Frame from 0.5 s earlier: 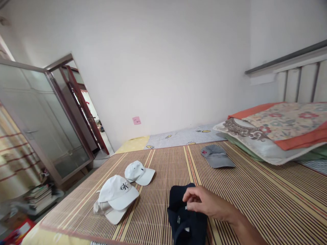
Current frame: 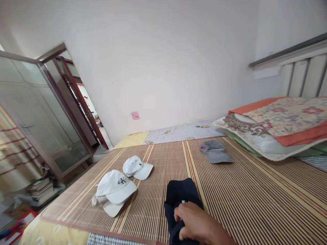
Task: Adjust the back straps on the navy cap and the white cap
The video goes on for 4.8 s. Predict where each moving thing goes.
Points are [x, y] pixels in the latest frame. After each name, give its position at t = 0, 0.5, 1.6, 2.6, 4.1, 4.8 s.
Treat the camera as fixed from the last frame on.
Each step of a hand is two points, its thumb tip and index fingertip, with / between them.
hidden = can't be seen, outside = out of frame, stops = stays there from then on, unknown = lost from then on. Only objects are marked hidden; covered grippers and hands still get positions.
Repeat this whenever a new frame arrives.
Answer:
navy baseball cap: [182, 210] [185, 214] [181, 198] [176, 194] [176, 196] [177, 197]
right hand: [182, 243]/[175, 226] [183, 200]/[179, 198] [195, 167]/[195, 170] [176, 185]/[176, 187] [173, 192]/[170, 191] [181, 194]/[184, 201]

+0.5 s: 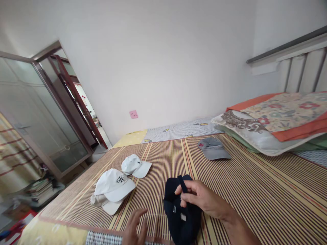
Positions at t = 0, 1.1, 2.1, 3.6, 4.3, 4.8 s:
navy baseball cap: [182, 210] [178, 195] [173, 191] [174, 194] stops
left hand: [144, 219]/[147, 213] [167, 180]/[166, 181] [167, 183]/[167, 188] [170, 186]/[169, 195] stops
right hand: [180, 197]/[176, 195] [192, 164]/[193, 167] [173, 182]/[173, 184] [170, 189]/[167, 188] [178, 191]/[181, 198] [176, 192]/[178, 199]

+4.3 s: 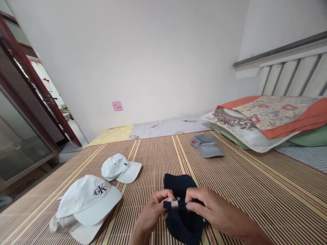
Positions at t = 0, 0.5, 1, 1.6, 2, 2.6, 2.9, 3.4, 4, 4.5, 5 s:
navy baseball cap: [183, 210] [183, 211] [184, 212] [181, 205] [183, 202] [184, 202] [185, 203] [186, 205] stops
left hand: [175, 197]/[171, 208] [177, 198]/[173, 208] [174, 201]/[170, 200] [161, 193]/[157, 198] [163, 194]/[159, 199] [165, 192]/[160, 195] [168, 192]/[165, 192] [175, 197]/[176, 198] [180, 204]/[178, 200] [183, 207]/[174, 203] [180, 200]/[177, 203]
right hand: [186, 204]/[191, 213] [184, 205]/[188, 215] [183, 200]/[184, 208] [194, 203]/[197, 204] [193, 190]/[198, 198] [194, 191]/[194, 197] [191, 199]/[184, 190] [188, 203]/[181, 198] [183, 205]/[184, 207] [189, 205]/[183, 203] [186, 207]/[178, 199]

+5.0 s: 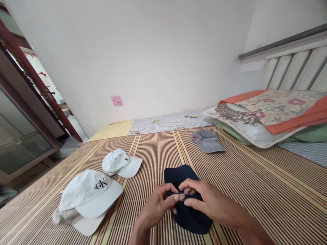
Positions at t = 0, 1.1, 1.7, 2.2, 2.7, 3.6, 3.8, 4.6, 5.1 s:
navy baseball cap: [187, 201] [186, 200] [187, 199] [185, 195] [185, 195] [185, 197] stops
left hand: [182, 195]/[178, 198] [177, 188]/[173, 192] [175, 190]/[174, 190] [170, 194]/[168, 195] [169, 194]/[166, 197] [167, 189]/[168, 196] [167, 189]/[168, 197] [169, 189]/[166, 199] [169, 191]/[168, 196]
right hand: [187, 202]/[179, 194] [184, 196]/[177, 190] [197, 194]/[192, 192] [201, 188]/[196, 188] [201, 185]/[197, 187] [196, 192]/[192, 195] [196, 193]/[192, 195] [195, 192]/[192, 194] [194, 185]/[191, 189]

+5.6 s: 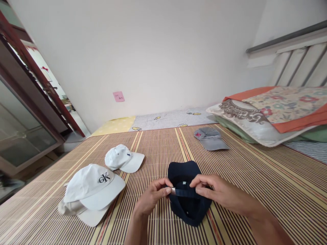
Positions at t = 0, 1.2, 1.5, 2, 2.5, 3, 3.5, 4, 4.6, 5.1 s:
left hand: [173, 189]/[172, 191] [176, 199]/[172, 191] [174, 201]/[171, 194] [172, 200]/[169, 192] [172, 198]/[169, 191] [171, 197]/[168, 189] [169, 188]/[165, 184] [168, 182]/[164, 185] [167, 182]/[164, 185] [166, 188]/[164, 190]
right hand: [193, 188]/[190, 189] [199, 206]/[197, 204] [200, 203]/[204, 204] [199, 200]/[203, 204] [200, 199]/[204, 202] [199, 198]/[203, 200] [201, 194]/[206, 197] [201, 197]/[197, 193] [201, 177]/[199, 185] [200, 190]/[195, 189]

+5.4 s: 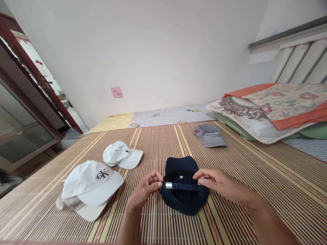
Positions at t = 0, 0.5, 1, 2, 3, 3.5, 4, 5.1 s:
navy baseball cap: [184, 186] [185, 187] [184, 187] [183, 188] [183, 187] [184, 188] [184, 188] [173, 178]
left hand: [164, 182]/[161, 182] [167, 189]/[167, 185] [170, 184]/[167, 189] [167, 183]/[165, 188] [166, 182]/[165, 187] [166, 180]/[166, 185] unknown
right hand: [197, 180]/[194, 182] [194, 178]/[193, 181] [186, 192]/[187, 193] [199, 192]/[189, 188] [200, 194]/[193, 195] [199, 189]/[198, 190] [207, 177]/[200, 179] [202, 180]/[191, 180]

